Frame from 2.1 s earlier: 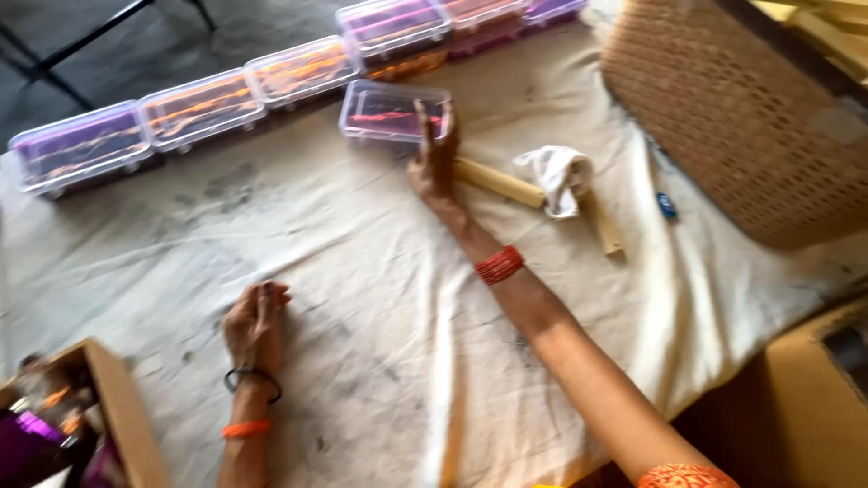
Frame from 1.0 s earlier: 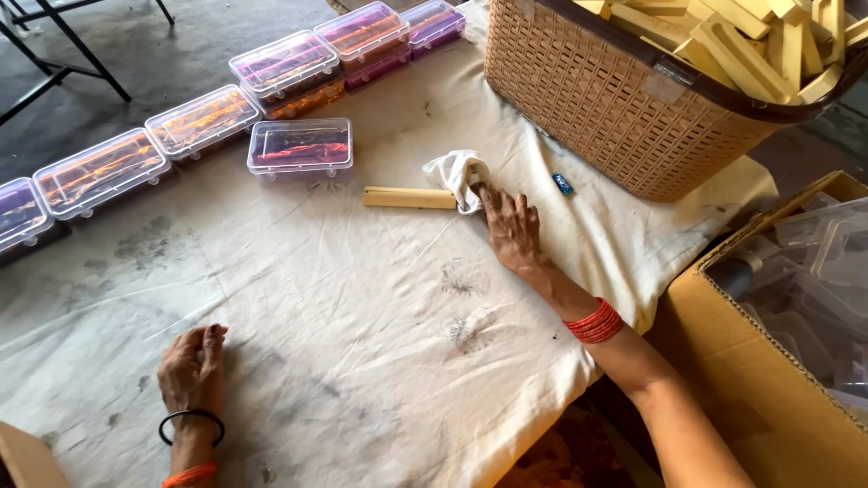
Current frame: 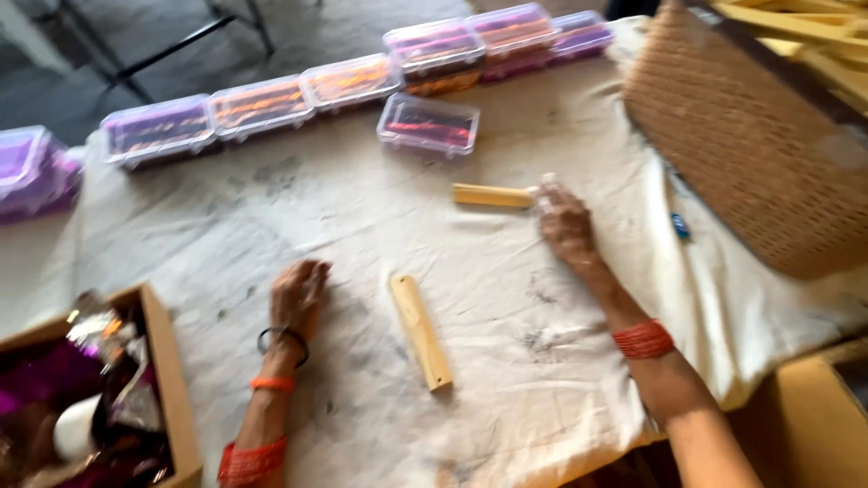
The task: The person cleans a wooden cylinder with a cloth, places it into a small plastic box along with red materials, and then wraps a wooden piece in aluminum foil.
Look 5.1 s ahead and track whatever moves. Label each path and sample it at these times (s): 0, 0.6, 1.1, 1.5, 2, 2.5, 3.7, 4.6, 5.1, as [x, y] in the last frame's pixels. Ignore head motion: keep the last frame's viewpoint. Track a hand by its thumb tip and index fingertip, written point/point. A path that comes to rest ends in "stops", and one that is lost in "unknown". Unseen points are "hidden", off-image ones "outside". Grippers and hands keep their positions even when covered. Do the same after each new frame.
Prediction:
clear plastic box with red contents: [429, 126] [429, 126] [429, 126] [429, 126] [429, 126] [429, 126] [437, 124] [386, 148] [368, 141]
small white cloth: [545, 195] [492, 213] [471, 233] [466, 236] [466, 235] hidden [454, 304] [464, 299] [446, 281]
slotted wooden piece: [422, 332] [443, 304] [442, 318] [467, 294] [413, 269] [427, 268] [452, 279] [460, 275] [445, 273]
left hand: [321, 264]/[324, 267] [443, 331]/[445, 294] [426, 292]/[421, 262] [492, 339]/[469, 278] [416, 254]/[438, 244] [408, 256]/[451, 252] [462, 279]/[469, 261] [467, 271]/[477, 264] [439, 252]/[463, 254]
right hand: [543, 210]/[540, 189] [509, 228]/[507, 206] [489, 255]/[469, 231] [490, 252]/[467, 234] [489, 246]/[469, 228] [430, 281]/[399, 275] [474, 136]/[482, 139] [441, 139]/[444, 137] [438, 144]/[442, 132]

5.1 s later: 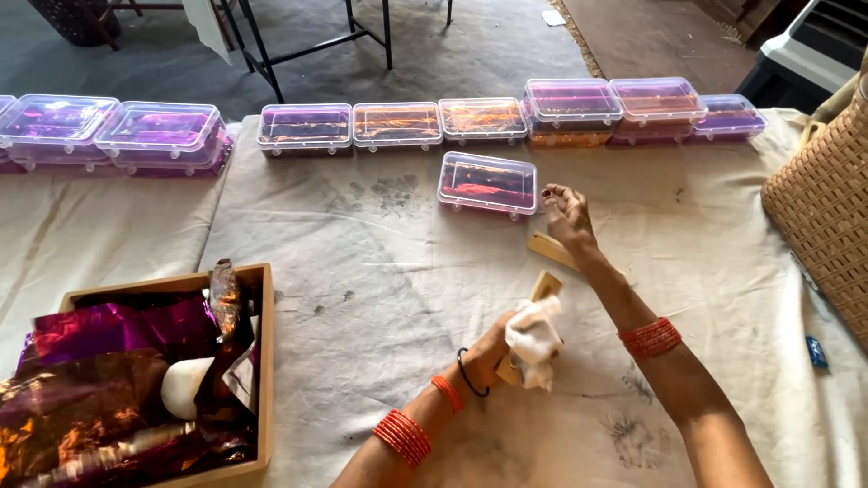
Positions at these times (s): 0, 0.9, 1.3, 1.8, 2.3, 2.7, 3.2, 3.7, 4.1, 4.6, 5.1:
small white cloth: [534, 339] [469, 329] [514, 289] [509, 293] [516, 282] [538, 272] [541, 275] [529, 283] [485, 325] [479, 337] [489, 328]
slotted wooden piece: [528, 328] [487, 288] [506, 334] [511, 317] [515, 312] [523, 330] [522, 333] [526, 314] [523, 291] [520, 295] [529, 295]
left hand: [528, 306]/[551, 314] [467, 296]/[508, 273] [505, 307]/[526, 299] [491, 312]/[513, 299] [509, 312]/[522, 301] [514, 311]/[530, 293] [517, 317]/[532, 293] [507, 322]/[528, 311] [488, 297]/[523, 281] [494, 301]/[532, 291] [504, 309]/[538, 291]
right hand: [545, 199]/[550, 188] [485, 378]/[463, 341] [530, 310]/[523, 274] [546, 301]/[539, 263] [521, 326]/[515, 294] [544, 303]/[540, 263] [547, 302]/[544, 264] [535, 308]/[527, 281] [493, 347]/[473, 332] [509, 333]/[492, 318] [528, 322]/[516, 297]

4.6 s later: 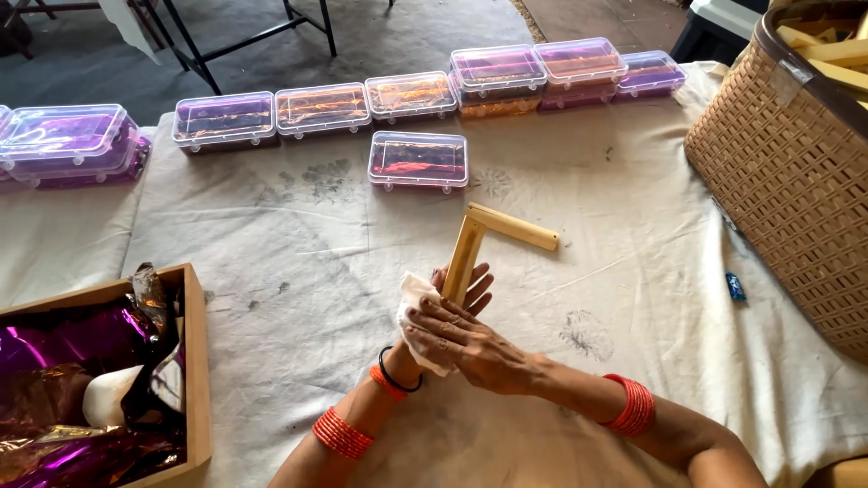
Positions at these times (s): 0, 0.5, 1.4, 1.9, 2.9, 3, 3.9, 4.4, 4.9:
small white cloth: [422, 317] [426, 307] [469, 252] [480, 270] [470, 264] [467, 265] [444, 285] [435, 300] [433, 310]
slotted wooden piece: [461, 271] [467, 269] [468, 309] [452, 285] [474, 325] [475, 324] [472, 294] [469, 293] [459, 278]
left hand: [435, 280]/[474, 265] [443, 287]/[477, 265] [442, 284]/[477, 280] [445, 286]/[463, 275] [462, 309]/[482, 311] [464, 304]/[484, 307] [455, 297]/[484, 292] [458, 303]/[487, 289] [445, 296]/[475, 271]
right hand: [452, 310]/[432, 296] [465, 297]/[449, 272] [474, 286]/[458, 260] [500, 273]/[485, 250] [480, 289]/[464, 270] [479, 291]/[462, 276] [456, 316]/[441, 309] [457, 327]/[443, 318] [451, 338]/[437, 333]

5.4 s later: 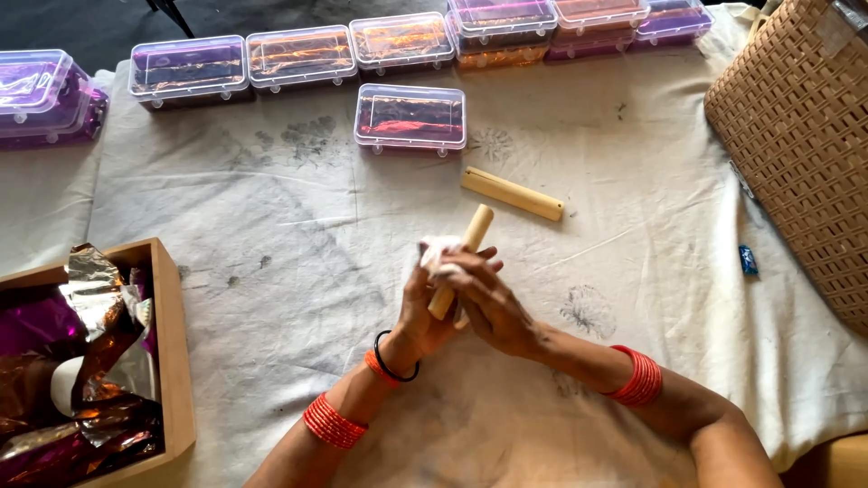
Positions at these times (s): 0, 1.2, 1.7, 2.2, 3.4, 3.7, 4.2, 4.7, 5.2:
small white cloth: [439, 258] [448, 254] [447, 251] [439, 236] [525, 202] [546, 175] [511, 186] [477, 212] [442, 219]
slotted wooden piece: [460, 262] [464, 263] [465, 264] [459, 253] [495, 270] [454, 232] [387, 225] stops
rounded wooden piece: [513, 194] [513, 194] [513, 194] [513, 194] [513, 194] [513, 194] [498, 185] [455, 246] [449, 247]
left hand: [426, 248]/[476, 239] [455, 264]/[474, 257] [456, 264]/[482, 255] [407, 253]/[465, 233] [489, 284]/[491, 241] [475, 266]/[471, 229] [464, 259]/[461, 227] [465, 255]/[440, 225] [436, 240]/[458, 224]
right hand: [452, 290]/[437, 279] [462, 276]/[448, 259] [458, 276]/[442, 259] [470, 267]/[451, 241] [522, 231]/[515, 207] [563, 185]/[559, 158] [512, 207]/[517, 180] [470, 242]/[487, 217] [466, 257]/[455, 228]

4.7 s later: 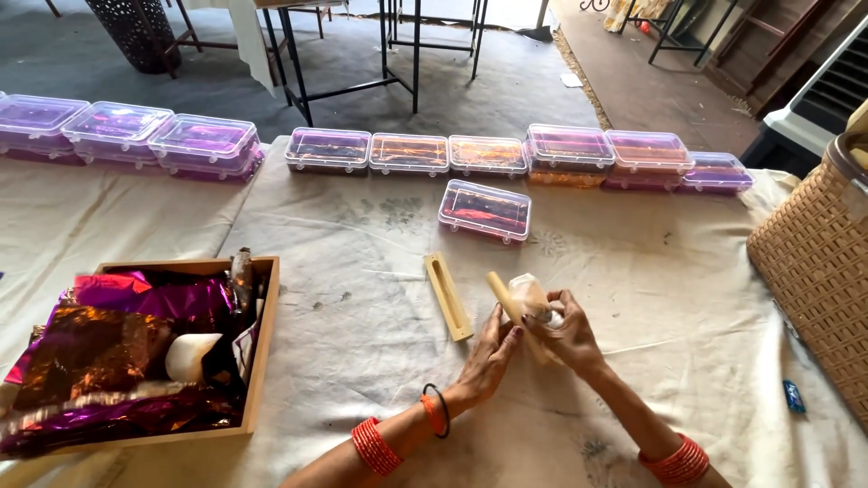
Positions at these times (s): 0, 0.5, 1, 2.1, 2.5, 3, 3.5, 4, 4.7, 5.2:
small white cloth: [530, 298] [500, 298] [487, 305] [480, 330] [541, 317] [527, 276] [527, 276] [527, 276] [528, 295] [486, 372]
rounded wooden piece: [517, 314] [511, 315] [516, 311] [495, 327] [511, 355] [529, 318] [533, 311] [530, 316] [509, 311] [529, 331]
left hand: [518, 331]/[497, 303] [494, 313]/[514, 304] [485, 315]/[513, 320] [457, 306]/[515, 322] [517, 337]/[527, 330] [520, 332]/[544, 315] [525, 329]/[547, 320] [524, 331]/[544, 319] [496, 304]/[522, 301] [505, 324]/[546, 330]
right hand: [524, 320]/[541, 302] [520, 331]/[514, 304] [493, 356]/[485, 323] [497, 359]/[483, 334] [562, 318]/[558, 294] [571, 315]/[570, 295] [561, 310]/[564, 295] [558, 311]/[559, 300] [544, 321]/[543, 298] [486, 402]/[496, 376]

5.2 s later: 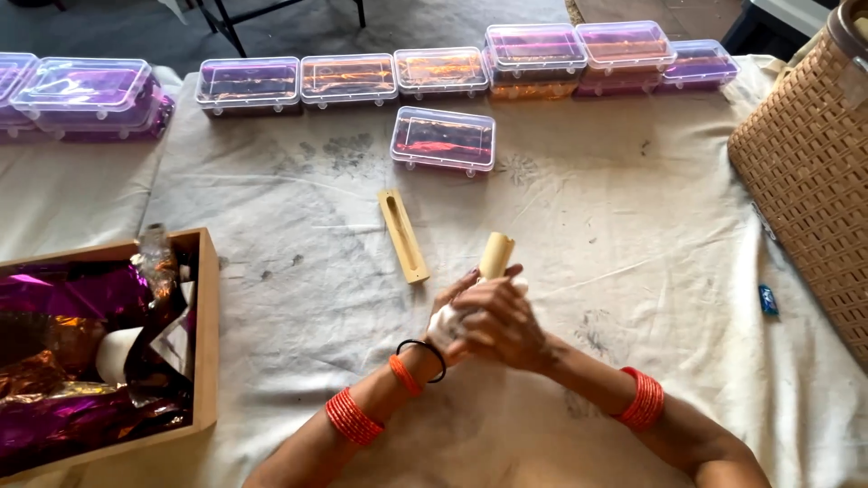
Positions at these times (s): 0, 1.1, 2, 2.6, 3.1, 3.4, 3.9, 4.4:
small white cloth: [450, 323] [431, 318] [483, 259] [443, 303] [468, 257] [475, 249] [455, 281] [449, 296]
rounded wooden piece: [487, 282] [469, 273] [484, 301] [460, 271] [461, 279] [466, 282] [456, 271] [453, 268]
left hand: [469, 270]/[513, 270] [435, 253]/[487, 246] [426, 255]/[494, 276] [408, 246]/[475, 244] [451, 263]/[479, 269] [445, 254]/[491, 250] [442, 255]/[477, 242] [432, 253]/[469, 240]
right hand: [452, 353]/[461, 326] [452, 327]/[447, 316] [501, 270]/[490, 256] [463, 304]/[449, 290] [480, 289]/[471, 269] [485, 278]/[466, 282] [476, 299]/[467, 270] [465, 321]/[450, 294]

